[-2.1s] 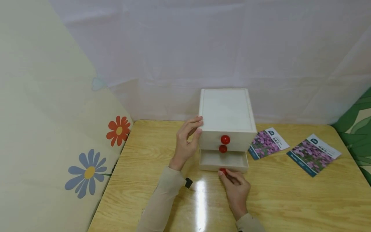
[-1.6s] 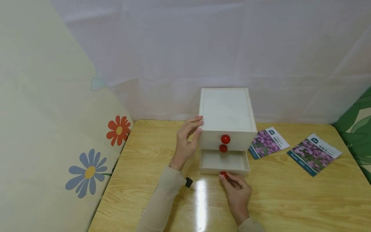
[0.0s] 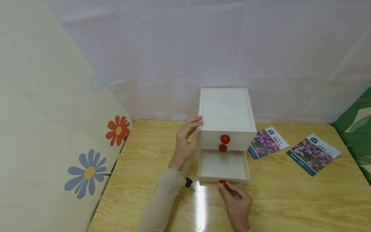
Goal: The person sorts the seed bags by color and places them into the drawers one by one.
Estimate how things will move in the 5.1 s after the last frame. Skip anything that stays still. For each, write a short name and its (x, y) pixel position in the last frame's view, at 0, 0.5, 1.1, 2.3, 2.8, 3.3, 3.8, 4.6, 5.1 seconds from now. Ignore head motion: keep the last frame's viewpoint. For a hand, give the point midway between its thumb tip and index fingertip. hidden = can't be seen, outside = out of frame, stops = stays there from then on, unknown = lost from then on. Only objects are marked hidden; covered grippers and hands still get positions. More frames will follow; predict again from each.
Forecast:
left hand: (195, 126) (195, 126) (195, 126) (195, 126) (195, 126) (195, 125) (194, 130) (198, 147) (209, 155)
right hand: (217, 185) (216, 188) (217, 192) (217, 194) (216, 194) (217, 195) (234, 194) (256, 166) (266, 153)

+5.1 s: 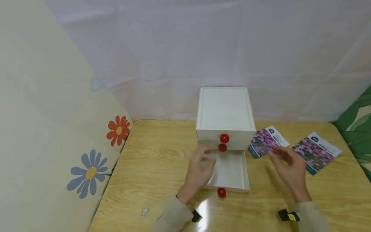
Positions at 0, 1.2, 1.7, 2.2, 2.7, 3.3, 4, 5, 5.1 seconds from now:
purple flower seed packet: (267, 141) (267, 141) (267, 142) (267, 141) (268, 140) (273, 143) (284, 142) (298, 158) (299, 160)
left hand: (209, 154) (232, 160) (238, 161) (244, 164) (252, 166) (260, 155) (262, 149) (263, 156) (264, 157)
right hand: (266, 152) (273, 135) (272, 138) (275, 140) (278, 140) (287, 143) (300, 146) (318, 160) (318, 160)

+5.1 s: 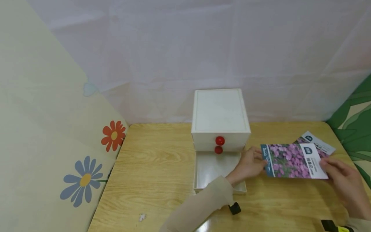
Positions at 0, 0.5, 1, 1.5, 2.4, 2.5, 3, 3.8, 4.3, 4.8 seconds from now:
purple flower seed packet: (293, 161) (293, 166) (286, 169) (277, 169) (266, 170) (265, 171) (260, 171) (251, 173) (246, 173) (241, 173)
left hand: (260, 158) (259, 163) (253, 167) (244, 168) (234, 170) (233, 170) (228, 171) (220, 172) (216, 173) (212, 173)
right hand: (312, 159) (311, 165) (305, 169) (295, 169) (284, 170) (283, 170) (277, 171) (268, 173) (262, 173) (256, 173)

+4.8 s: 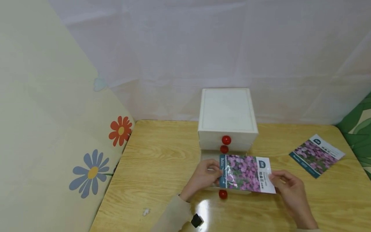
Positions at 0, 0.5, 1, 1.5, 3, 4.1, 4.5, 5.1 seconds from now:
purple flower seed packet: (246, 173) (240, 170) (238, 171) (234, 170) (225, 165) stops
left hand: (217, 172) (212, 170) (208, 171) (204, 169) (195, 169) stops
right hand: (261, 174) (255, 172) (254, 172) (250, 170) (240, 172) stops

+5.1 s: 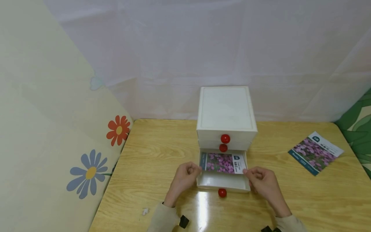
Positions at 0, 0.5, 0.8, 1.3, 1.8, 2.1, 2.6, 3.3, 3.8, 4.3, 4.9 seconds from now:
left hand: (195, 170) (194, 175) (194, 175) (195, 175) (198, 172) (203, 172) (218, 170) (238, 173) (247, 175) (253, 177) (256, 177)
right hand: (238, 172) (239, 177) (240, 178) (241, 177) (245, 173) (253, 166) (268, 154) (290, 145) (301, 142) (313, 142) (319, 147)

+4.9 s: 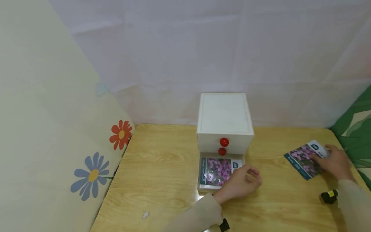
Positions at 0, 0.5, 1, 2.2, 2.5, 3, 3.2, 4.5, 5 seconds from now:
purple flower seed packet: (309, 159) (310, 161) (309, 164) (306, 168) (303, 168) (300, 169) (300, 169) (282, 173) (272, 172)
left hand: (254, 179) (261, 176) (261, 175) (273, 172) (275, 170) (275, 173) (274, 172) (253, 171) (243, 170)
right hand: (315, 151) (318, 153) (327, 157) (327, 162) (326, 162) (320, 162) (319, 162) (300, 170) (291, 172)

